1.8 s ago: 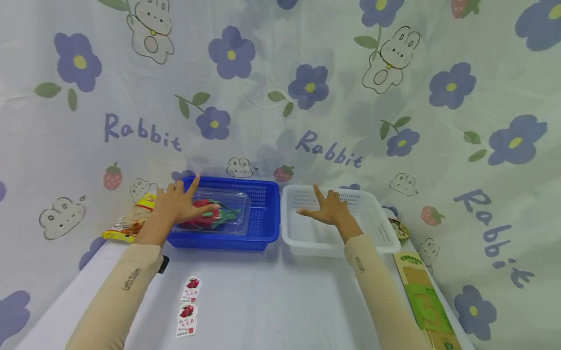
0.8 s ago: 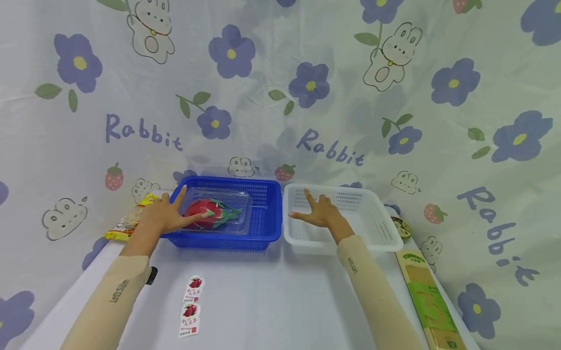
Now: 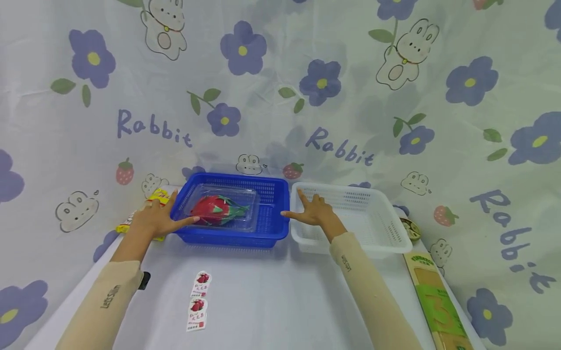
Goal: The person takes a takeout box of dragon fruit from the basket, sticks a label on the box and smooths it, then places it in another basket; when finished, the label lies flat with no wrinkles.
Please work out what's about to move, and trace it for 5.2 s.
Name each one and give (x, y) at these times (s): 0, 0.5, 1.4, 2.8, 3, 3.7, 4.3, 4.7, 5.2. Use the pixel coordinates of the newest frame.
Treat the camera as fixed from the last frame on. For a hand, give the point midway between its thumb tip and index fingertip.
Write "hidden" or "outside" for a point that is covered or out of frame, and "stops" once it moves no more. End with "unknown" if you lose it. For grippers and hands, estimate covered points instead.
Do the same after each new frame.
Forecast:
left hand: (175, 206) (172, 211) (169, 216) stops

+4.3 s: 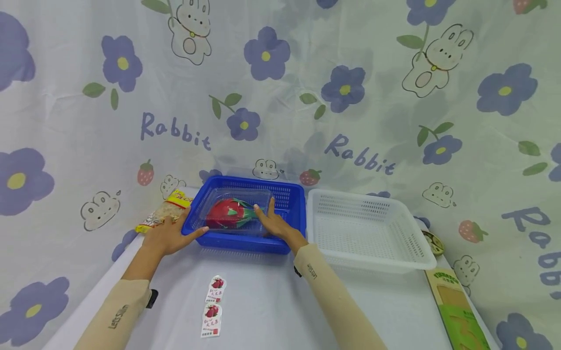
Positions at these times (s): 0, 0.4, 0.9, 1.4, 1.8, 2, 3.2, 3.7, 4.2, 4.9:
clear takeout box of dragon fruit: (234, 211) (234, 211) (234, 210) (235, 210) (241, 211) (244, 211) (250, 204) stops
left hand: (188, 220) (188, 220) (187, 220) (187, 220) (188, 221) (188, 221) (187, 221) (187, 221) (189, 220) (219, 207)
right hand: (258, 202) (259, 204) (260, 205) (263, 205) (269, 205) (272, 205) (280, 202) stops

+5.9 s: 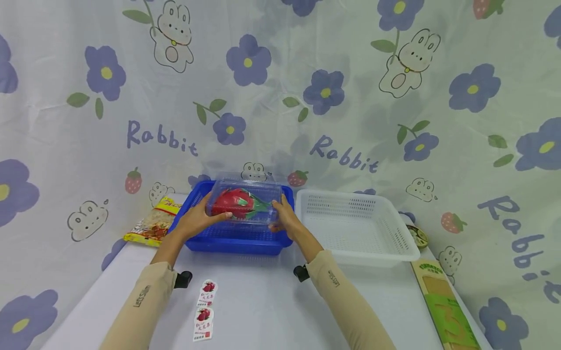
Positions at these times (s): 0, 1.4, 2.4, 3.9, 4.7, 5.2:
clear takeout box of dragon fruit: (245, 202) (249, 204) (252, 208) (255, 217) (256, 220) (257, 223)
left hand: (213, 202) (215, 205) (217, 210) (220, 219) (221, 223) (222, 227)
right hand: (273, 198) (279, 200) (283, 203) (289, 210) (292, 213) (293, 217)

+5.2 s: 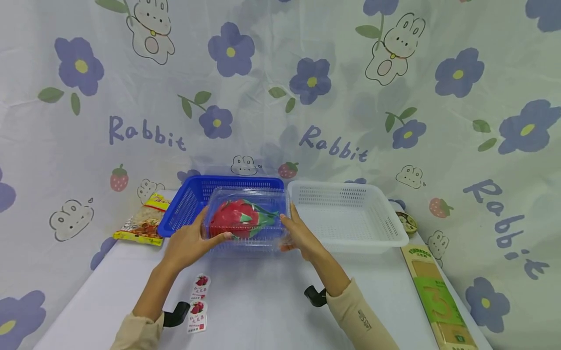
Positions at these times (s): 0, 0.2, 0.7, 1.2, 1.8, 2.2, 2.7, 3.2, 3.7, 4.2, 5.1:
clear takeout box of dragon fruit: (245, 217) (246, 218) (246, 222) (247, 224) (249, 228) (250, 232) (251, 237) (254, 245) (256, 251) (259, 260) (267, 274)
left hand: (210, 222) (210, 224) (211, 228) (210, 230) (212, 234) (212, 238) (214, 245) (214, 252) (216, 258) (219, 268) (225, 286)
right hand: (282, 210) (282, 211) (282, 213) (285, 215) (287, 219) (289, 223) (290, 228) (293, 235) (297, 240) (302, 248) (310, 262)

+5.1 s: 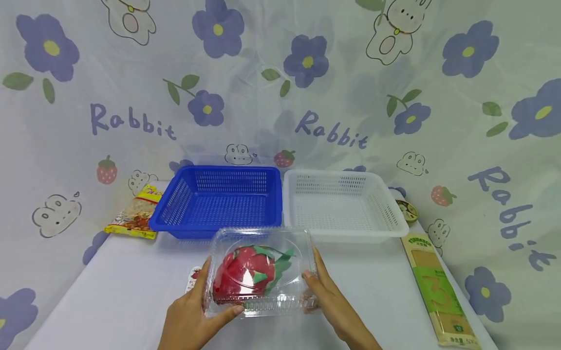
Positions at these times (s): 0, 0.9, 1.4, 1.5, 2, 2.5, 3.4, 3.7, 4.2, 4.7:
dragon fruit sticker label: (195, 277) (195, 277) (195, 277) (195, 277) (195, 277) (195, 277) (197, 280) (198, 280) (208, 279) (208, 279)
left hand: (218, 284) (225, 284) (225, 285) (225, 285) (224, 293) (184, 313) (178, 323) (178, 322) (180, 321) (185, 318)
right hand: (306, 259) (303, 264) (302, 266) (301, 267) (301, 269) (304, 272) (312, 273) stops

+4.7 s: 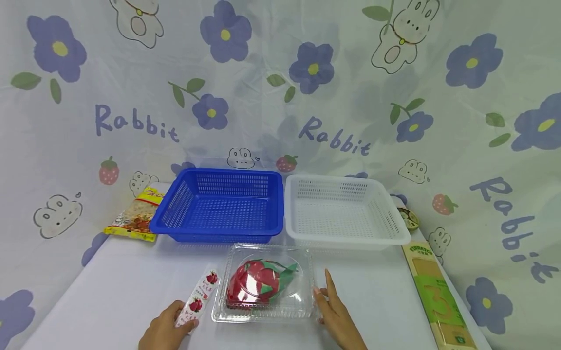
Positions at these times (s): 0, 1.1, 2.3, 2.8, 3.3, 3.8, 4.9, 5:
white label backing strip: (199, 296) (222, 282) (263, 295) (259, 306) (261, 311) (263, 317) (193, 284) (194, 283)
dragon fruit sticker label: (208, 283) (229, 264) (273, 275) (269, 284) (268, 286) (279, 285) (271, 261) (269, 262)
left hand: (185, 323) (213, 302) (255, 316) (259, 322) (258, 325) (252, 327) (189, 290) (190, 289)
right hand: (316, 282) (322, 271) (267, 287) (259, 297) (261, 302) (277, 293) (261, 273) (260, 275)

